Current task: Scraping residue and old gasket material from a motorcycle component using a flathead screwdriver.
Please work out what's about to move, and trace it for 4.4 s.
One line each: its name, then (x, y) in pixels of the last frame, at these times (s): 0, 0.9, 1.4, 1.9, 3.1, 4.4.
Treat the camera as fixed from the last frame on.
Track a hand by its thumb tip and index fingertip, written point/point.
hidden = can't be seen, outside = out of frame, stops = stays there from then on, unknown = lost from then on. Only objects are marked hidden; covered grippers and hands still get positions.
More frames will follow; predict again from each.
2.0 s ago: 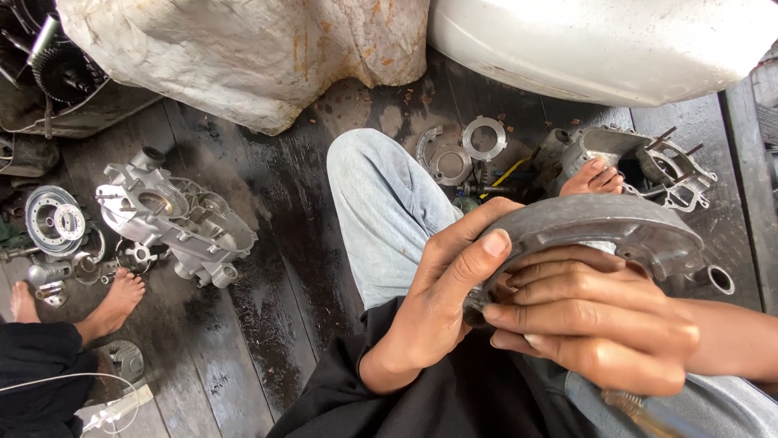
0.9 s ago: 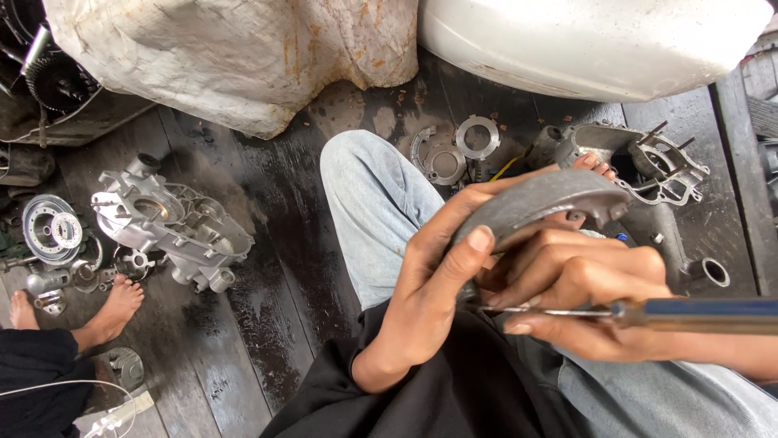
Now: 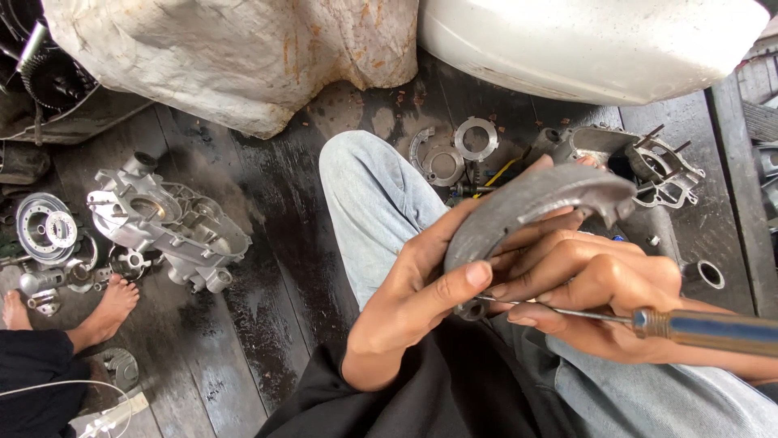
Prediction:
curved gray metal motorcycle cover: (547, 195) (543, 230) (513, 246) (523, 233) (501, 257) (491, 261)
flathead screwdriver with blue and amber handle: (644, 322) (629, 330) (597, 347) (616, 303) (636, 341) (627, 344)
left hand: (483, 268)/(520, 204) (480, 218)/(549, 228) (493, 214)/(542, 236) (443, 190)/(498, 206) (441, 218)/(512, 260) (435, 228)/(503, 275)
right hand: (517, 316)/(551, 311) (497, 326)/(547, 312) (489, 320)/(497, 303) (512, 293)/(540, 288) (511, 300)/(552, 304) (509, 305)/(556, 312)

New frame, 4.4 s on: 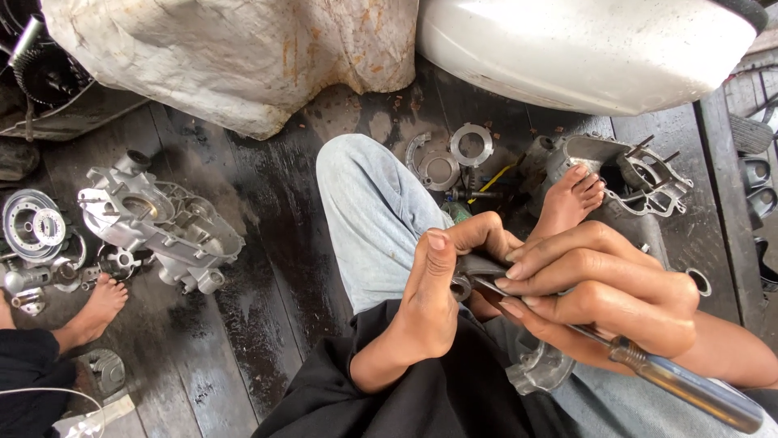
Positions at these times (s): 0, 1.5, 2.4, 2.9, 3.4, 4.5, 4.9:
curved gray metal motorcycle cover: (489, 268) (483, 277) (483, 269) (479, 276) (482, 291) (467, 266) (461, 220)
flathead screwdriver with blue and amber handle: (620, 350) (602, 358) (601, 351) (603, 357) (613, 363) (599, 344) (595, 324)
left hand: (435, 234)/(500, 282) (432, 231)/(485, 286) (431, 238)/(482, 271) (432, 239)/(475, 283) (442, 248)/(480, 305) (354, 244)/(444, 258) (310, 235)/(401, 215)
right hand: (506, 311)/(551, 318) (514, 326)/(539, 319) (516, 304)/(533, 305) (529, 322)/(543, 315) (505, 325)/(547, 332) (502, 310)/(538, 309) (495, 297)/(522, 288)

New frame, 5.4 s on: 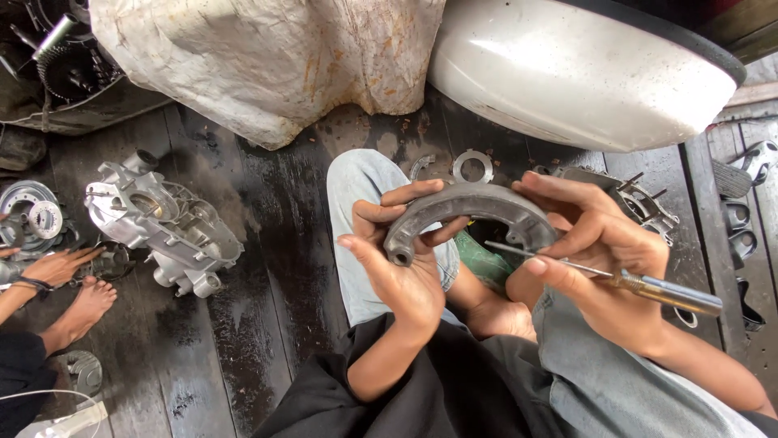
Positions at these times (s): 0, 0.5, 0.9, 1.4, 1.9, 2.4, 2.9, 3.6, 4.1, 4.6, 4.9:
curved gray metal motorcycle cover: (474, 201) (544, 209) (547, 222) (536, 214) (530, 205) (539, 218) (538, 213) stops
flathead screwdriver with blue and amber handle: (615, 279) (694, 273) (688, 272) (671, 286) (671, 349) (590, 361) (577, 359) (580, 361) (582, 360) (575, 363) (581, 351)
left hand: (348, 234)/(400, 216) (486, 230)/(487, 240) (509, 257)/(538, 206) (490, 236)/(527, 195) (468, 240)/(500, 188) (477, 250)/(520, 200) (456, 236)/(512, 199) (461, 235)/(517, 202) (463, 233)/(518, 205) (455, 229)/(510, 196) (461, 231)/(514, 198)
right hand: (534, 263)/(552, 265) (598, 230)/(626, 237) (592, 233)/(619, 245) (587, 260)/(612, 244) (580, 340)/(597, 316) (508, 339)/(503, 315) (511, 338)/(503, 317) (499, 327)/(506, 310) (504, 323)/(502, 307) (490, 327)/(507, 318) (488, 310)/(500, 300)

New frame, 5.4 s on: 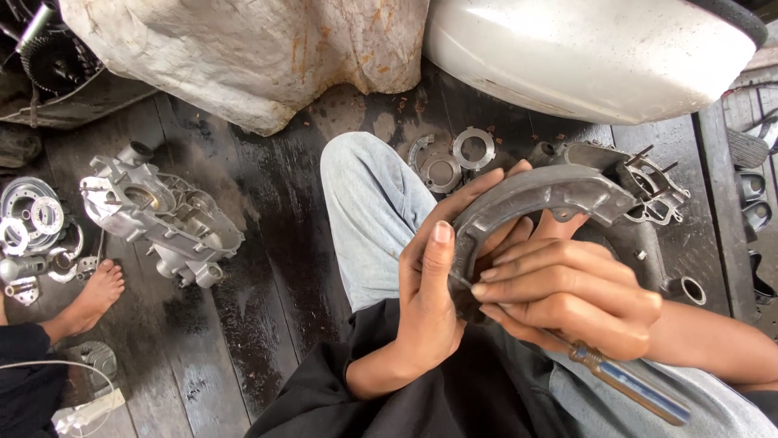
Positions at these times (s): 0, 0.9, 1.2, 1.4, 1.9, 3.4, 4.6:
curved gray metal motorcycle cover: (525, 195) (523, 195) (525, 192) (517, 191) (521, 194) (529, 199) (509, 195)
flathead screwdriver with blue and amber handle: (579, 354) (581, 352) (592, 339) (576, 349) (576, 348) (576, 343) (573, 327)
left hand: (443, 226)/(498, 182) (444, 228)/(495, 181) (452, 226)/(500, 182) (446, 225)/(494, 182) (446, 225)/(495, 183) (472, 223)/(511, 181) (456, 219)/(493, 176)
right hand: (498, 314)/(504, 302) (497, 311)/(515, 307) (510, 312)/(524, 294) (500, 308)/(514, 304) (489, 308)/(515, 303) (493, 307)/(511, 303) (476, 272)/(505, 280)

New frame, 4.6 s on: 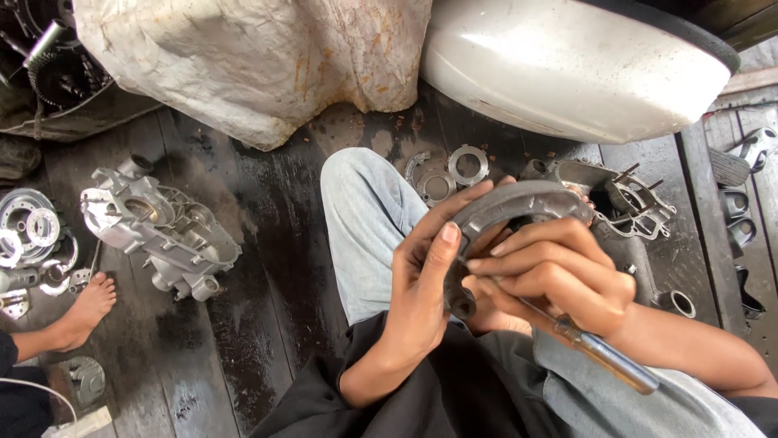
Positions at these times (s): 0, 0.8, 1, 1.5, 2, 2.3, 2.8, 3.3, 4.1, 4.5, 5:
curved gray metal motorcycle cover: (504, 203) (498, 185) (511, 188) (508, 189) (506, 193) (512, 192) (489, 188) (499, 188) (513, 185) (512, 188) (513, 194)
flathead screwdriver with blue and amber handle: (565, 327) (566, 327) (582, 317) (578, 321) (571, 334) (585, 320) (561, 330) (567, 325) (590, 319) stops
left hand: (455, 225)/(489, 187) (443, 223)/(473, 176) (455, 227)/(485, 179) (449, 228)/(480, 180) (447, 231)/(482, 187) (456, 232)/(487, 186) (438, 230)/(467, 182) (440, 229)/(470, 182) (450, 232)/(480, 182) (451, 235)/(479, 184) (453, 233)/(487, 186)
right hand: (474, 277)/(501, 284) (479, 283)/(504, 285) (497, 268)/(531, 284) (491, 266)/(522, 280) (489, 299)/(518, 301) (502, 275)/(531, 283) (481, 294)/(509, 293) (495, 272)/(515, 290) (502, 275)/(530, 283) (499, 274)/(528, 279) (496, 279)/(526, 285)

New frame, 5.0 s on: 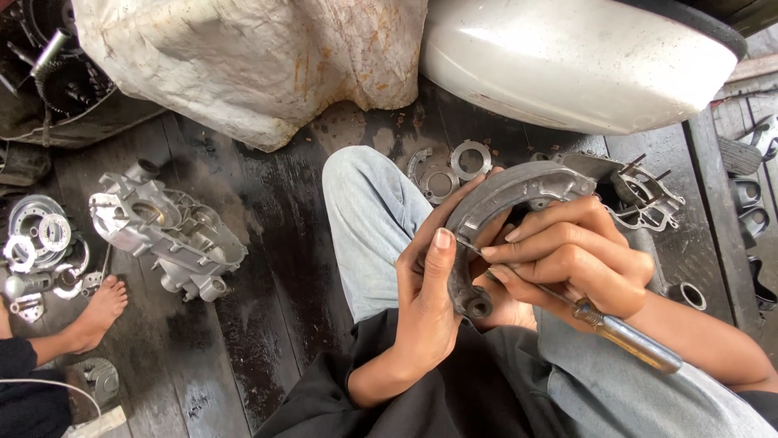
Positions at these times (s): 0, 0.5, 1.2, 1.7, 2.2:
curved gray metal motorcycle cover: (504, 190) (504, 193) (501, 191) (516, 188) (520, 196)
flathead screwdriver with blue and amber handle: (583, 311) (582, 312) (571, 324) (575, 325) (582, 324)
left hand: (445, 230)/(480, 182) (446, 230)/(484, 184) (441, 226)/(476, 184) (456, 233)/(488, 184) (457, 238)/(493, 190)
right hand: (491, 276)/(521, 281) (494, 273)/(528, 282) (485, 294)/(512, 294) (500, 268)/(526, 278) (500, 272)/(531, 283)

